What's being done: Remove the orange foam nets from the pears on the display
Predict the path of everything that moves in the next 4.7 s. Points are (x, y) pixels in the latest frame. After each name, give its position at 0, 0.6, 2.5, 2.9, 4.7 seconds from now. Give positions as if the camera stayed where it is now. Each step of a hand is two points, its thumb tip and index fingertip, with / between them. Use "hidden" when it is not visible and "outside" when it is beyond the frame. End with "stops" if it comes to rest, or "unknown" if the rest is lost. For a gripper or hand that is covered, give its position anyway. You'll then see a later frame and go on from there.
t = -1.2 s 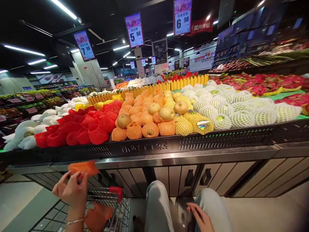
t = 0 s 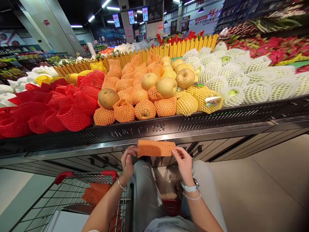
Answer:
orange foam net: (156, 149) (158, 156) (148, 154) (152, 158) (147, 157)
round golden-brown pear: (108, 98) (108, 98) (108, 98) (108, 98) (165, 146)
right hand: (172, 150)/(172, 150) (171, 155)/(170, 153) (160, 160)/(158, 153) (162, 165)/(162, 165) (167, 152)/(171, 140)

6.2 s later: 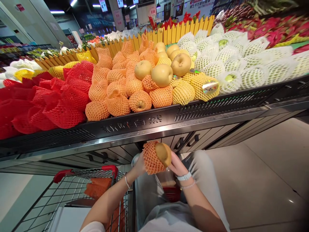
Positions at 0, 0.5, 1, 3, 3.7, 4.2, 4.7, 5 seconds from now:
orange foam net: (152, 158) (155, 160) (155, 160) (152, 149) (155, 150) (157, 155) (159, 149) (161, 152)
round golden-brown pear: (162, 155) (164, 160) (164, 160) (155, 148) (156, 152) (157, 155) (155, 150) (155, 152)
left hand: (155, 159)/(154, 148) (156, 160)/(160, 153) (156, 156)/(159, 156) (151, 149)/(155, 148) unknown
right hand: (165, 147)/(159, 145) (160, 151)/(155, 155) (162, 150)/(159, 155) (158, 156)/(156, 156) (169, 146)/(170, 149) (156, 152)/(158, 148) (173, 145)/(174, 144) (182, 154)/(169, 137)

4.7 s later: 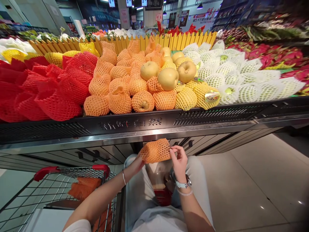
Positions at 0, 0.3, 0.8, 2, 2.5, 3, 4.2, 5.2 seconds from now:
orange foam net: (156, 151) (159, 155) (157, 154) (155, 151) (147, 148) (157, 150) (152, 153) (154, 153)
round golden-brown pear: (151, 153) (152, 155) (154, 154) (157, 152) (146, 147) (159, 150) (155, 153) (157, 154)
right hand: (172, 149)/(172, 148) (182, 158)/(169, 141) (172, 155)/(166, 144) (166, 150)/(158, 145) (165, 149)/(160, 140) (169, 146)/(165, 143) (168, 150)/(165, 141) (168, 150)/(165, 143)

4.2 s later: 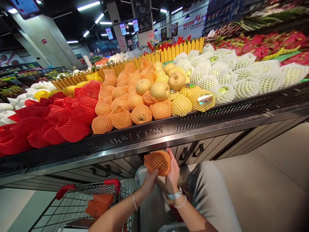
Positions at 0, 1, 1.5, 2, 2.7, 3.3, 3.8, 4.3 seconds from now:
orange foam net: (157, 162) (159, 162) (161, 164) (160, 167) (159, 170) (161, 167) (164, 158) (153, 109)
round golden-brown pear: (160, 162) (162, 163) (162, 165) (161, 168) (160, 170) (162, 167) (165, 159) (158, 109)
left hand: (157, 168)/(158, 161) (164, 176)/(162, 162) (165, 180)/(148, 156) (164, 187)/(150, 153) (165, 184)/(150, 161) (165, 186)/(150, 155) (170, 173)/(152, 155) (160, 112)/(150, 105)
right hand: (172, 158)/(169, 149) (173, 159)/(169, 151) (171, 162)/(161, 156) (165, 157)/(158, 156) unknown

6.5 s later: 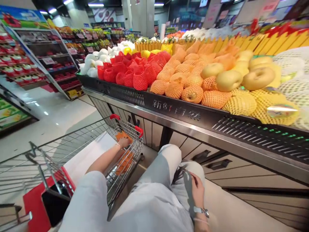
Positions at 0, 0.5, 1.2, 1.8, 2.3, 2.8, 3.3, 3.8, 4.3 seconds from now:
orange foam net: hidden (120, 131) (171, 108) (184, 125) (184, 129) (183, 133) (183, 133) (182, 134) (181, 136)
right hand: (192, 176)/(190, 174) (201, 173)/(198, 171) (194, 143)/(190, 140) (195, 133)/(196, 133) (195, 135)/(196, 133) (194, 139)/(190, 141) (185, 139)/(190, 133) (186, 139)/(190, 134) (186, 143)/(186, 137)

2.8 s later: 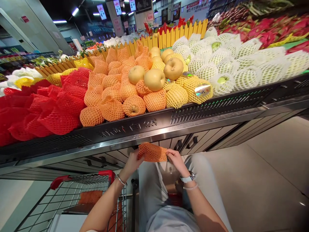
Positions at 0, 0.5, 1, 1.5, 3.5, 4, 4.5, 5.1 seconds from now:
orange foam net: (153, 153) (153, 152) (153, 154) (153, 158) (155, 164) (162, 167) (159, 183) (182, 161)
left hand: (145, 155)/(145, 151) (151, 161)/(152, 150) (149, 160)/(150, 160) (155, 171)/(153, 152) (158, 177)/(166, 165) (149, 157)/(157, 159) (156, 164)/(166, 170) (160, 92)/(167, 75)
right hand: (165, 152)/(164, 156) (159, 156)/(159, 146) (159, 157)/(159, 147) (161, 163)/(158, 155) unknown

